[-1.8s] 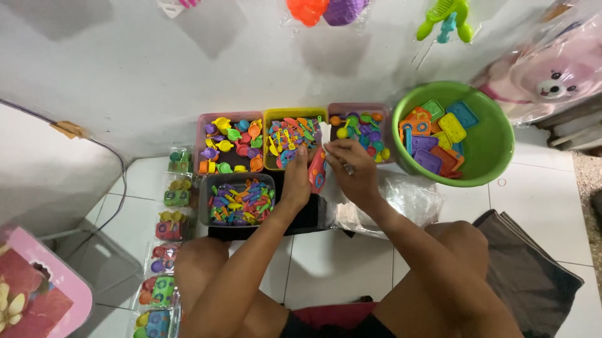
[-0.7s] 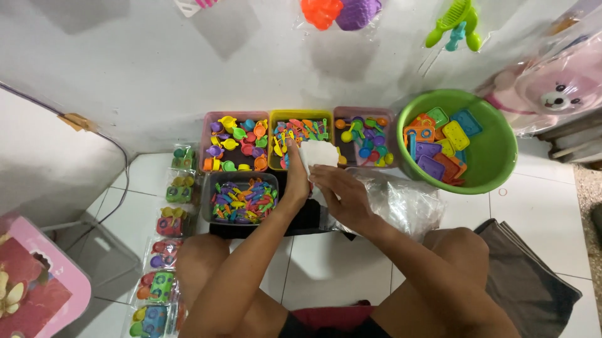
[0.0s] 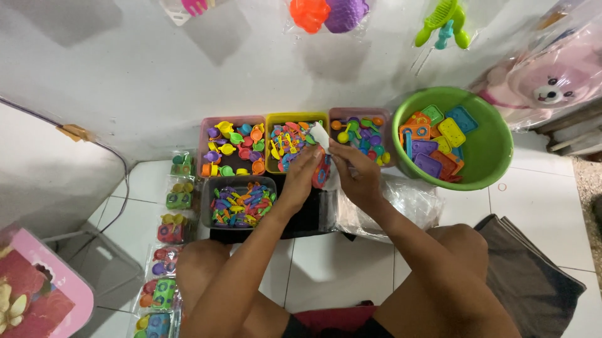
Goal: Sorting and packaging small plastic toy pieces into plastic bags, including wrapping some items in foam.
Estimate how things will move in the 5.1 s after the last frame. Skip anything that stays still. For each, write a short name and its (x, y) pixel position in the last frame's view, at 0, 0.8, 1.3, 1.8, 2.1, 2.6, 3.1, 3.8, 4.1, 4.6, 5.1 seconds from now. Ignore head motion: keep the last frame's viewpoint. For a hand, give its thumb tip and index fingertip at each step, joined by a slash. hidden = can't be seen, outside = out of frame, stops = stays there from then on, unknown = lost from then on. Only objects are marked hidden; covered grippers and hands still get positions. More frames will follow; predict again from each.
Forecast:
red toy stove: (321, 170) (327, 174) (323, 162) (321, 163) (322, 161) (317, 158) (328, 167) (322, 155) (323, 158) (336, 171) (340, 174)
purple and white foam cloth: (323, 143) (330, 148) (329, 147) (330, 152) (334, 170) (332, 173) (344, 174) (341, 170) (342, 171) (350, 174) (353, 173)
left hand: (320, 151)/(329, 148) (333, 166)/(324, 144) (336, 176)/(320, 147) (333, 174)/(323, 143) (329, 174)/(325, 142) (325, 169)/(317, 137) (333, 180)/(333, 149) (335, 174)/(334, 138) (338, 177)/(333, 140) (344, 188)/(338, 143) (347, 190)/(343, 146)
right hand: (334, 154)/(328, 148) (335, 154)/(330, 148) (337, 158)/(329, 153) (335, 162)/(332, 158) (336, 160)/(338, 151) (337, 164)/(335, 155) (341, 156)/(342, 149) (344, 154)/(343, 153) (344, 154)/(342, 156) (347, 148)/(344, 154) (350, 147)/(349, 150)

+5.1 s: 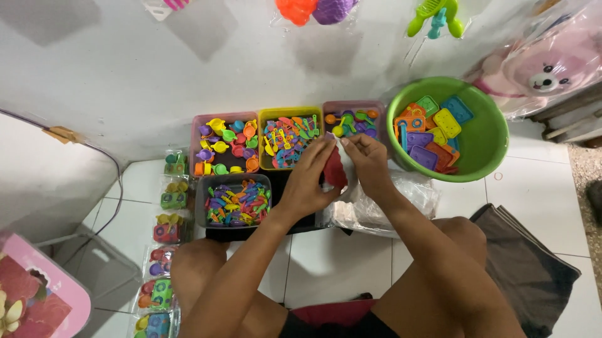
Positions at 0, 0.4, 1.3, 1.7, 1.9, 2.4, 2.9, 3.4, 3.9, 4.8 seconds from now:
red toy stove: (334, 168) (315, 148) (320, 153) (323, 158) (311, 148) (314, 155) (315, 154) (311, 150) (307, 150) (312, 156)
purple and white foam cloth: (347, 167) (327, 149) (335, 160) (336, 158) (325, 156) (320, 139) stops
left hand: (341, 184)/(336, 140) (327, 165)/(299, 125) (330, 168)/(317, 127) (330, 180)/(318, 134) (324, 166)/(302, 131) (312, 154)/(320, 146) (313, 151)/(320, 156) (310, 147)/(316, 141) (291, 138)/(313, 138) (297, 143)/(315, 147)
right hand: (343, 140)/(342, 144) (327, 158)/(318, 149) (343, 149)/(332, 157) (343, 139)/(333, 145) (328, 148)/(318, 150) (331, 152)/(321, 133) (329, 155)/(316, 137) (324, 162)/(313, 139) (329, 160)/(314, 146) (329, 153)/(316, 142)

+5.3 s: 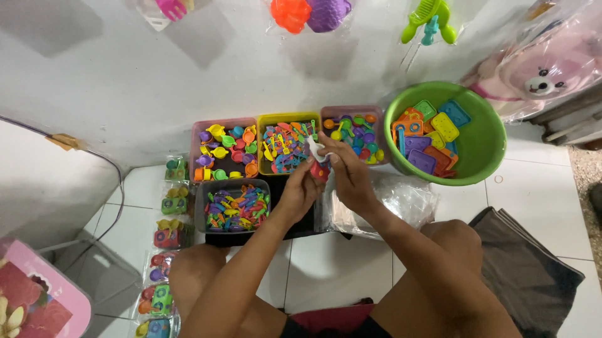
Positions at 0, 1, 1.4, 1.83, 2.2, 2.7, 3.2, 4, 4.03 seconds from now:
red toy stove: (319, 171) (297, 152) (298, 147) (299, 150) (310, 154) (313, 153) (317, 151) (310, 151) (311, 152)
purple and white foam cloth: (318, 152) (308, 148) (328, 147) (310, 145) (320, 149) (320, 147) (327, 160) (322, 142) (322, 143)
left hand: (309, 158)/(325, 164) (289, 148)/(288, 150) (280, 141)/(295, 144) (288, 147)/(304, 154) (303, 151)/(313, 154) (305, 154)/(311, 158) (319, 160)/(315, 158) (298, 152)/(312, 149) (298, 152)/(312, 149)
right hand: (334, 154)/(316, 152) (324, 163)/(310, 149) (349, 145)/(335, 155) (321, 160)/(310, 152) (326, 157)/(315, 156) (332, 157)/(317, 151) (334, 146)/(320, 148) (327, 155)/(312, 145) (327, 156)/(311, 146)

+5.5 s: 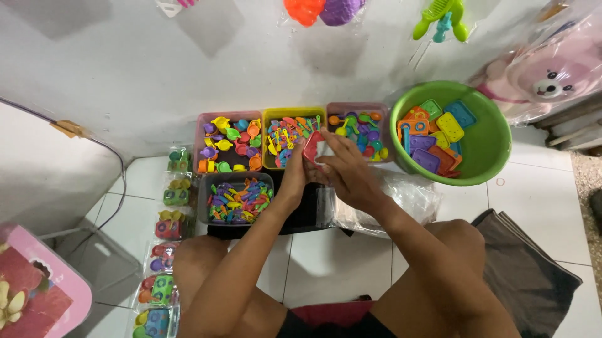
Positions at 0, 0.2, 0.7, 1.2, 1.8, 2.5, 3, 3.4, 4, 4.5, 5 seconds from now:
red toy stove: (313, 149) (319, 155) (313, 152) (315, 154) (313, 215) (315, 218) (314, 218) (312, 218) (313, 216) (301, 219) (302, 218)
purple and white foam cloth: (325, 150) (330, 143) (325, 157) (328, 160) (333, 214) (324, 231) (323, 228) (320, 228) (318, 237) (313, 242) (316, 230)
left hand: (303, 137)/(322, 153) (302, 141)/(321, 156) (302, 150)/(323, 133) (296, 151)/(313, 135) (295, 213)/(313, 198) (302, 215)/(314, 203) (305, 220)/(316, 203) (304, 224)/(312, 200) (308, 226)/(308, 199) (297, 215)/(297, 196) (297, 216)/(309, 208)
right hand: (323, 165)/(314, 162) (333, 153)/(325, 150) (327, 168)/(317, 164) (325, 173)/(316, 167) (319, 236)/(314, 223) (316, 250)/(310, 239) (317, 242)/(310, 235) (317, 242)/(311, 235) (312, 247)/(310, 240) (313, 243)/(306, 237) (310, 247)/(308, 240)

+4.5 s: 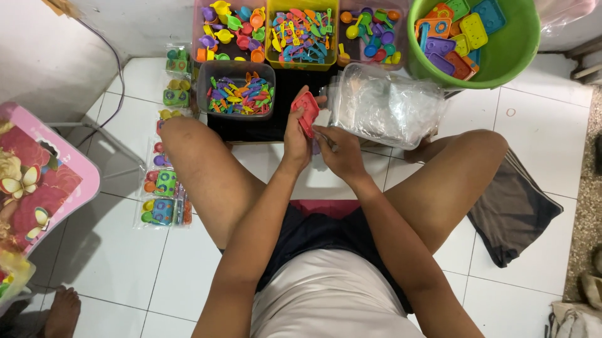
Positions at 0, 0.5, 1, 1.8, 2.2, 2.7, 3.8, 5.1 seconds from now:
red toy stove: (306, 113) (308, 110) (304, 109) (310, 113) (314, 109) (314, 109) (333, 121) (324, 124)
purple and white foam cloth: (318, 134) (322, 123) (323, 131) (319, 118) (320, 119) (320, 116) (345, 131) (333, 108)
left hand: (302, 106)/(304, 87) (303, 107)/(316, 101) (292, 102)/(301, 91) (294, 108)/(309, 100) (300, 109)/(317, 95) (304, 109)/(317, 93) (337, 120)/(325, 109) (331, 129)/(332, 114)
right hand: (318, 135)/(311, 129) (314, 140)/(312, 133) (330, 124)/(327, 118) (322, 136)/(309, 129) (318, 141)/(307, 127) (316, 141)/(305, 130) (350, 110)/(352, 113) (334, 115)/(333, 106)

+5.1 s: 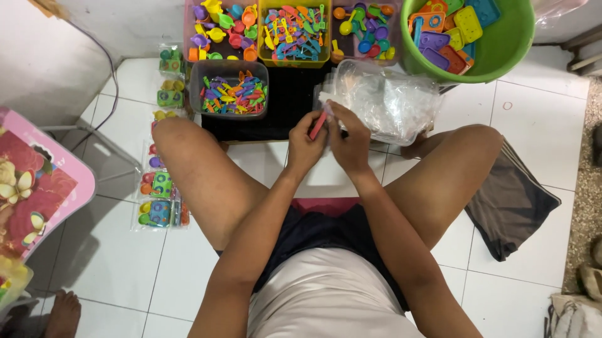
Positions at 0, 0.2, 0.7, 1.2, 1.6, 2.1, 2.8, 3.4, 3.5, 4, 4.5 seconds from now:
red toy stove: (318, 125) (316, 125) (319, 123) (313, 123) (303, 100) (303, 105) (293, 99) stops
purple and white foam cloth: (326, 108) (325, 110) (329, 107) (318, 105) (314, 109) (354, 119) (333, 89) (310, 39) (309, 31) (304, 24) (300, 23)
left hand: (325, 129)/(326, 115) (324, 128)/(324, 113) (329, 128)/(329, 114) (310, 114)/(313, 106) (303, 109)/(299, 97) (298, 102)/(298, 94) (322, 68)/(324, 59) (295, 10)/(303, 18) (297, 3)/(303, 12) outside/(299, 5) outside
right hand: (328, 115)/(326, 107) (325, 118)/(324, 107) (337, 114)/(332, 107) (320, 126)/(313, 114) (316, 129)/(311, 122) (380, 107)/(373, 107) (365, 57)/(361, 58) (376, 41)/(376, 48) (375, 50)/(378, 59) (368, 62)/(375, 57) (368, 43)/(367, 37)

